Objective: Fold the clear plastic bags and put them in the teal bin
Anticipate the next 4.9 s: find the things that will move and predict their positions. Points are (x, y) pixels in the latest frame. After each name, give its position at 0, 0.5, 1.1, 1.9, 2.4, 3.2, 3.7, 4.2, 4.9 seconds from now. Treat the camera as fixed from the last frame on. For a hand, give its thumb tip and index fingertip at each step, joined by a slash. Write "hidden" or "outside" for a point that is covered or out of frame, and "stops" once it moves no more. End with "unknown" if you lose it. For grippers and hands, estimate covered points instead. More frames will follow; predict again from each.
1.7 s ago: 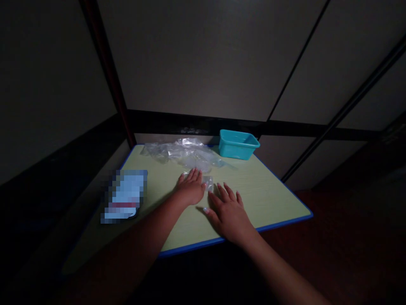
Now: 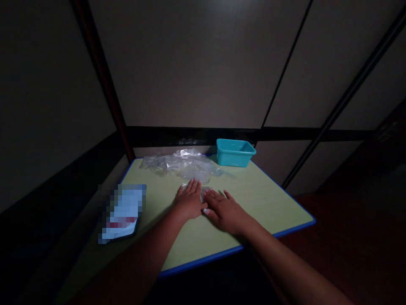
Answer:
left hand: (206, 202)/(200, 184) (205, 203)/(199, 182) (199, 197)/(201, 188) (199, 197)/(194, 177) (198, 189)/(194, 175) (165, 165)/(179, 173) (166, 163)/(177, 173) (207, 189)/(201, 194) (214, 202)/(216, 202)
right hand: (205, 212)/(203, 196) (206, 208)/(205, 192) (204, 211)/(206, 188) (209, 190)/(207, 170) (207, 189)/(208, 169) (211, 181)/(208, 171) (210, 189)/(211, 186) (209, 200)/(216, 193) (235, 158)/(240, 150)

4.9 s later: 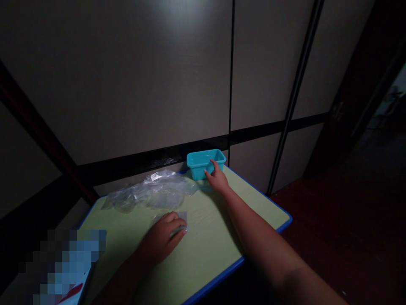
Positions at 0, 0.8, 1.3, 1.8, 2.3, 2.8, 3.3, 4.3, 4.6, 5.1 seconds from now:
small folded clear plastic bag: (179, 220) (178, 224) (179, 227) (177, 228) (171, 231) (173, 230) (173, 229) (175, 231) (173, 228) (174, 223)
teal plastic bin: (205, 164) (206, 165) (209, 171) stops
left hand: (184, 230)/(188, 228) (183, 232)/(187, 231) (184, 230)/(185, 230) (173, 220)/(169, 224) (166, 215)/(157, 216) (178, 237)/(167, 219) (177, 236)/(166, 221) (176, 222)/(178, 216) (172, 217)/(174, 221) (170, 213)/(171, 220)
right hand: (205, 171)/(210, 161) (205, 169)/(210, 163) (220, 158)/(218, 166) (222, 158)/(219, 166) (192, 181)/(194, 179) (180, 226)/(185, 214) (181, 227)/(187, 216) (179, 220)/(182, 217) (177, 217)/(181, 214) (175, 202)/(184, 209)

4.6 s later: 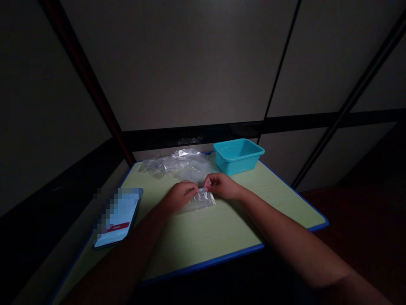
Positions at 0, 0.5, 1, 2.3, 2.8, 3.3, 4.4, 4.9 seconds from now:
small folded clear plastic bag: (199, 200) (201, 196) (206, 190) (271, 185) (269, 189) (268, 190) (238, 156) (202, 174)
teal plastic bin: (238, 156) (238, 156) (238, 156) (238, 156) (239, 155) hidden (213, 198) (213, 199)
left hand: (199, 190)/(199, 194) (199, 186)/(198, 192) (204, 190)/(202, 194) (210, 162)/(205, 166) (228, 146)/(225, 147) unknown
right hand: (204, 191)/(207, 189) (203, 177)/(210, 186) (211, 171)/(212, 176) (284, 170)/(284, 179) (283, 174)/(282, 182) (283, 175)/(282, 182) (240, 132)/(244, 139) (210, 142)/(212, 148)

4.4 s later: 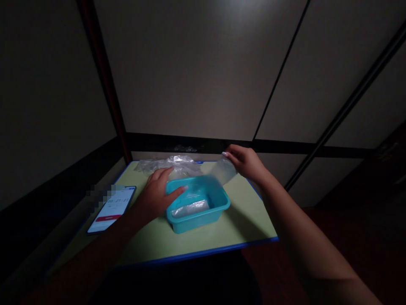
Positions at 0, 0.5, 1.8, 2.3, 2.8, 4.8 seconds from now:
small folded clear plastic bag: (221, 173) (190, 183) (195, 206) (197, 206) (197, 208) (195, 212)
left hand: (184, 186)/(175, 169) (204, 172)/(208, 167) (196, 206)/(192, 211) (201, 202)/(193, 203) (198, 208)/(192, 207) (188, 213)/(190, 204)
right hand: (224, 155)/(227, 160) (200, 160)/(201, 164) (223, 169)/(221, 171) (222, 170)/(220, 172) (221, 170)/(219, 172) (206, 211)/(190, 221)

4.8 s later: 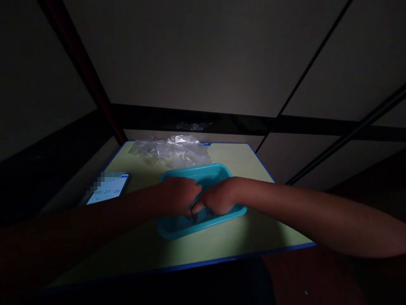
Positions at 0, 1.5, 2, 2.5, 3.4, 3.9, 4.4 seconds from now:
small folded clear plastic bag: (200, 215) (196, 216) (195, 213) stops
right hand: (215, 211)/(194, 221) (210, 210)/(195, 223) (221, 211)/(207, 228) (211, 198)/(197, 206) (211, 198)/(203, 202) (240, 163)/(239, 164) (225, 178)/(224, 175)

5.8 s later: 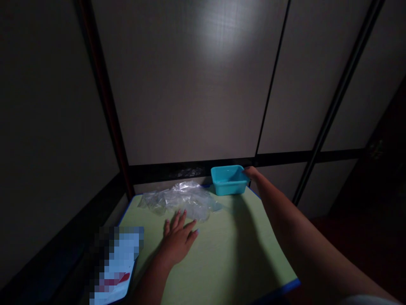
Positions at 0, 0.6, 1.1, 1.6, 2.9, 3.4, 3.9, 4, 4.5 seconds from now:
long crinkled clear plastic bag: (198, 207) (198, 207) (196, 206) (203, 202) (192, 203) (198, 214) (198, 234) (197, 241) (197, 252)
left hand: (195, 232)/(197, 221) (197, 231)/(196, 220) (198, 228)/(198, 216) (191, 213)/(193, 208) (179, 210)/(165, 199) (191, 213)/(187, 209) (190, 213)/(189, 212) (193, 216)/(191, 218) (197, 221)/(193, 227)
right hand: (243, 173)/(242, 174) (236, 171)/(238, 162) (198, 214)/(198, 204) (212, 200)/(209, 187) (210, 200)/(206, 189) (210, 202)/(203, 199) (200, 220)/(203, 226) (199, 221)/(202, 219) (201, 218)/(202, 222)

